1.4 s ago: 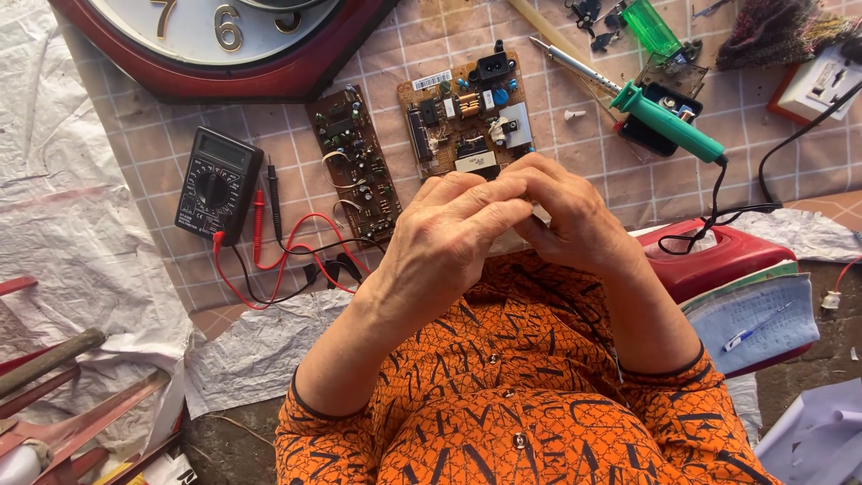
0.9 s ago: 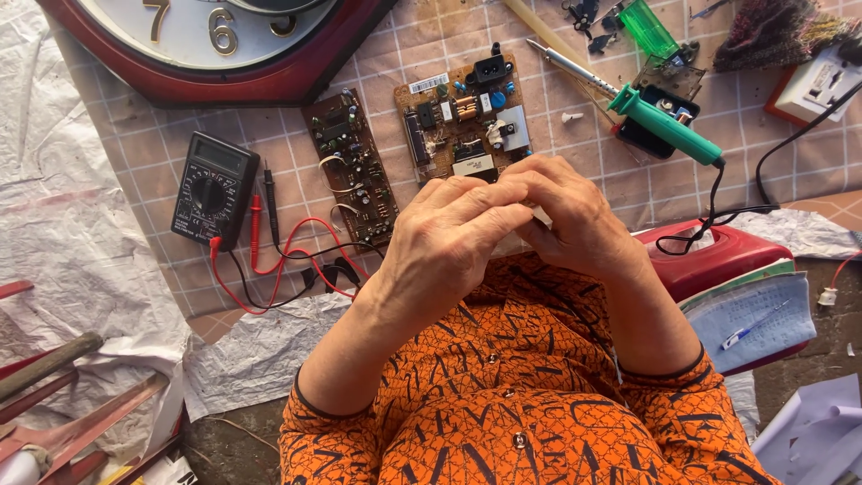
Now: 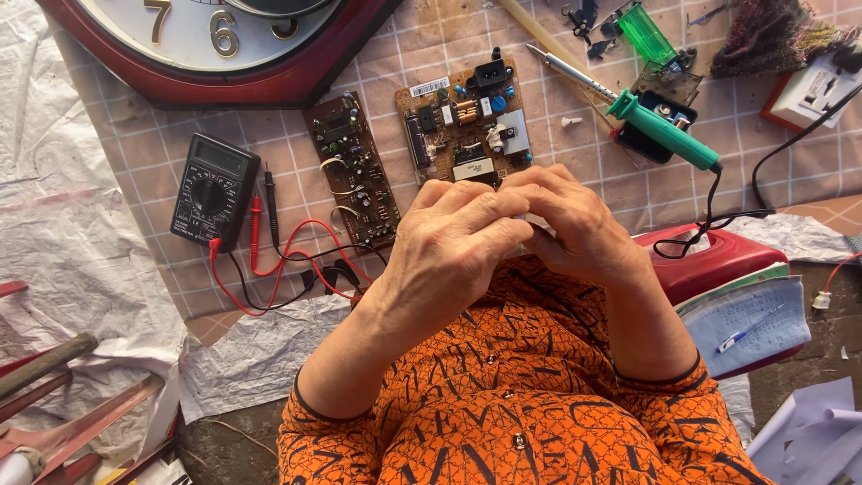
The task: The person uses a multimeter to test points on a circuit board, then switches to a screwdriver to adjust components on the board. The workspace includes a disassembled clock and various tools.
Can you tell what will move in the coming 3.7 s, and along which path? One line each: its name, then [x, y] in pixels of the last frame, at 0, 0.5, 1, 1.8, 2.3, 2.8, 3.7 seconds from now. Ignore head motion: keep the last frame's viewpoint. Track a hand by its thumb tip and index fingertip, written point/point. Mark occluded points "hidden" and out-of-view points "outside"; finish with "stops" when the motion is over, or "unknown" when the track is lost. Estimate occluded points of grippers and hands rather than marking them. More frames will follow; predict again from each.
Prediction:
clear-handled screwdriver with yellow shaft: hidden hidden [615, 190] [591, 188] [586, 167] [568, 130] [531, 121]
left hand: [528, 224]/[530, 231] [526, 229]/[537, 220] [469, 243]/[481, 238] [492, 236]/[504, 223] [490, 236]/[502, 223] [490, 237]/[502, 221] [482, 237]/[494, 221]
right hand: [506, 223]/[501, 207] [508, 223]/[500, 202] [611, 198]/[643, 161] [577, 194]/[605, 179] [573, 173]/[597, 155] [562, 140]/[591, 115] [498, 118]/[538, 113]

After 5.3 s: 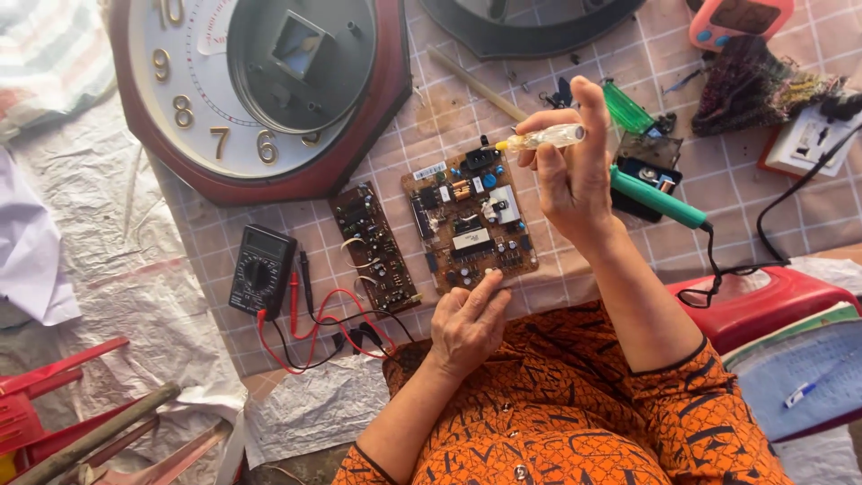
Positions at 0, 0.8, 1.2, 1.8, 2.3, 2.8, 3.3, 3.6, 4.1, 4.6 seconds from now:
clear-handled screwdriver with yellow shaft: [541, 139] [505, 138] [587, 104] [505, 154] [509, 143] [493, 147] [494, 147] [500, 158] stops
left hand: [501, 302]/[508, 293] [497, 304]/[504, 294] [487, 301]/[501, 293] [486, 299]/[496, 290] [488, 298]/[498, 290] [488, 300]/[498, 292] [485, 302]/[494, 295] [486, 304]/[497, 296] [477, 299]/[474, 289] [477, 302]/[480, 293]
right hand: [550, 152]/[584, 80] [507, 141]/[504, 124] [582, 107]/[576, 113] [511, 156]/[524, 131] [511, 143]/[526, 121] [500, 150]/[512, 127] [500, 149]/[512, 125] [505, 154]/[513, 132] [503, 158]/[502, 140] [511, 149]/[505, 137]

